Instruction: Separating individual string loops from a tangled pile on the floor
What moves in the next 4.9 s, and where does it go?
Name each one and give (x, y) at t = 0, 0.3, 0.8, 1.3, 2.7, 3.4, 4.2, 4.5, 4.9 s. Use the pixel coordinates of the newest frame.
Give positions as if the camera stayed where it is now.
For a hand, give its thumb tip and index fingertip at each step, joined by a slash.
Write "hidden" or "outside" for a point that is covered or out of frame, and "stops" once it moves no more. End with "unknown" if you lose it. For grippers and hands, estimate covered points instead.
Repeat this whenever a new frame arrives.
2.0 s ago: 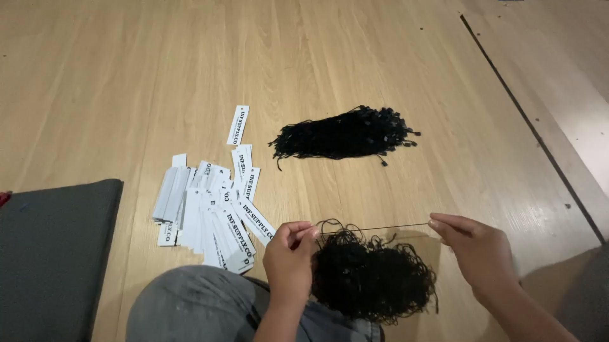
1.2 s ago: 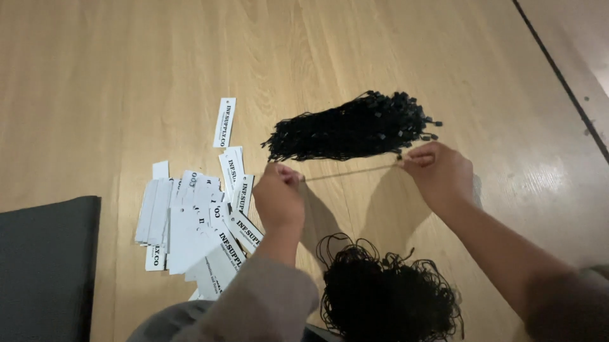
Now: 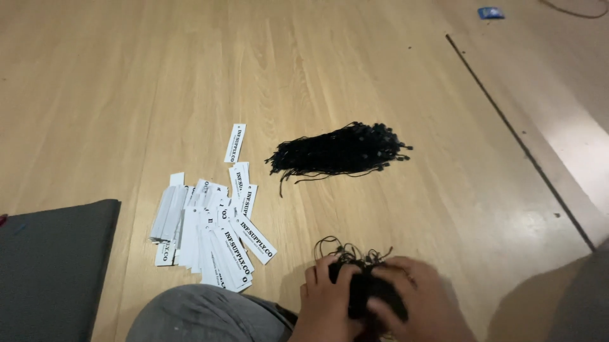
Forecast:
tangled pile of black string loops: (366, 287) (378, 288) (386, 290) (393, 287) (392, 285) (389, 288) (390, 291) (390, 285) (390, 282)
left hand: (358, 325)/(357, 274) (354, 296)/(353, 290) (344, 284)/(344, 281) (380, 326)/(375, 321) (393, 341)/(390, 313) (388, 322)/(389, 323) (344, 289)/(350, 297) outside/(383, 297) (392, 336)/(390, 330)
right hand: (372, 303)/(376, 270) (404, 314)/(393, 292) (443, 297)/(426, 272) (387, 336)/(385, 309) (385, 329)/(387, 322) (466, 283)/(451, 286) (445, 294)/(439, 277) (399, 316)/(394, 302) (393, 321)/(388, 311)

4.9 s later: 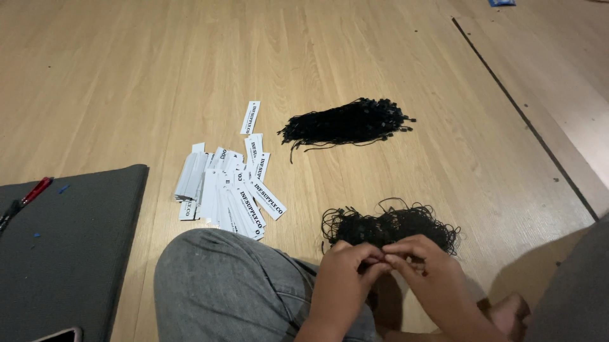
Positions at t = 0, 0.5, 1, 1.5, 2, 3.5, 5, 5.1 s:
left hand: (387, 265)/(385, 261) (379, 247)/(381, 252) (358, 235)/(360, 238) (335, 214)/(340, 217) (330, 204)/(332, 209) (314, 145)/(307, 154) (333, 218)/(331, 220) (331, 215)/(339, 216)
right hand: (389, 258)/(385, 252) (421, 239)/(417, 235) (444, 229)/(442, 225) (453, 222)/(453, 219) (442, 222)/(439, 221) (392, 135)/(391, 139) (453, 225)/(441, 218) (456, 224)/(450, 207)

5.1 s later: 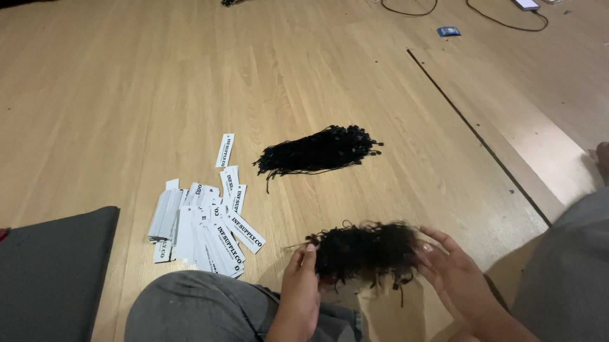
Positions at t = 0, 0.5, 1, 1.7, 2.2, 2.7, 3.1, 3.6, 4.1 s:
left hand: (309, 245)/(317, 245) (320, 251)/(319, 246) (356, 284)/(354, 261) (360, 276)/(360, 294) (326, 257)/(335, 273) (348, 263)/(322, 245) (368, 284)/(372, 284) (358, 273)/(367, 281) (315, 249)/(330, 251)
right hand: (427, 246)/(421, 228) (392, 291)/(392, 277) (377, 288)/(372, 278) (390, 268)/(385, 265) (432, 245)/(423, 249) (407, 257)/(403, 252) (368, 284)/(367, 286) (377, 273)/(378, 279) (404, 253)/(404, 261)

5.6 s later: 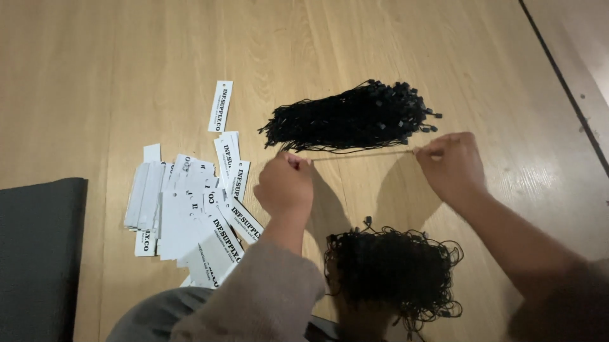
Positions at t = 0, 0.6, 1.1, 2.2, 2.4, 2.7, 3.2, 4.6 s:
tangled pile of black string loops: (392, 273) (392, 273) (397, 269) (395, 295) (395, 305) (402, 314) (399, 309) (403, 303)
left hand: (303, 165)/(304, 172) (312, 159)/(301, 159) (385, 271)/(366, 243) outside outside/(401, 333) (382, 339)/(394, 340) (331, 304)/(353, 305) outside/(413, 339)
right hand: (420, 151)/(427, 152) (428, 143)/(428, 162) (417, 249)/(418, 237) (409, 333)/(391, 308) (415, 334)/(403, 314) (438, 327)/(426, 305) (455, 306)/(443, 291) (410, 336)/(413, 313)

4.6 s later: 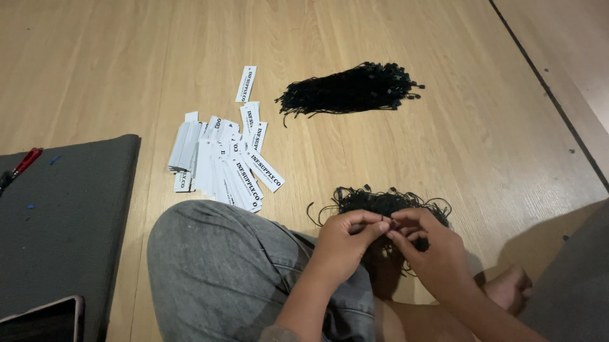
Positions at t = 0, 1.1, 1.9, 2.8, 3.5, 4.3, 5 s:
black string loop: hidden hidden hidden hidden hidden (390, 182) (365, 126)
left hand: (387, 223)/(390, 223) (376, 215)/(381, 218) (361, 209)/(335, 194) (386, 237)/(389, 237) (372, 226)/(378, 228) (328, 196)/(329, 198) (317, 137)/(320, 137)
right hand: (392, 235)/(395, 218) (396, 227)/(400, 222) (426, 220)/(430, 216) (399, 234)/(405, 229) (421, 216)/(433, 216) (442, 177)/(453, 176) (413, 127)/(414, 122)

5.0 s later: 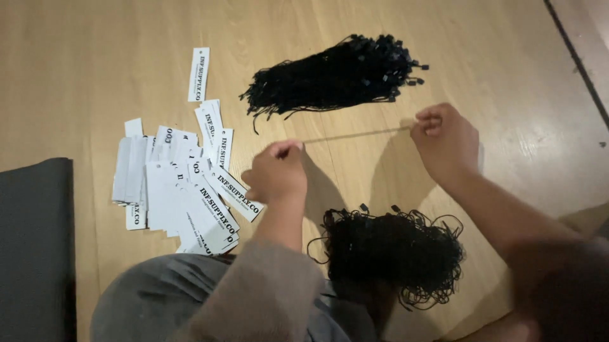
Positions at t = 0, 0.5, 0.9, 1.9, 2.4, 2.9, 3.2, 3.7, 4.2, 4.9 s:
tangled pile of black string loops: (392, 255) (392, 255) (392, 255) (401, 260) (402, 269) (392, 262) (392, 259) (388, 255) (386, 253) (392, 264)
black string loop: (356, 134) (346, 106) (347, 107) hidden hidden hidden hidden hidden hidden hidden
left hand: (296, 149)/(300, 149) (295, 120)/(279, 126) (310, 153)/(295, 155) (350, 240)/(351, 234) (375, 268)/(344, 242) (429, 325)/(404, 271) (414, 313)/(399, 293) (418, 330)/(404, 265) (399, 298)/(397, 289) (402, 294)/(374, 247)
right hand: (416, 131)/(418, 123) (410, 102)/(416, 102) (410, 141)/(414, 142) (442, 253)/(435, 235) (440, 262)/(450, 258) (415, 275)/(408, 264) (405, 287)/(397, 286) (407, 284)/(396, 278) (403, 297)/(385, 293) (424, 278)/(412, 259)

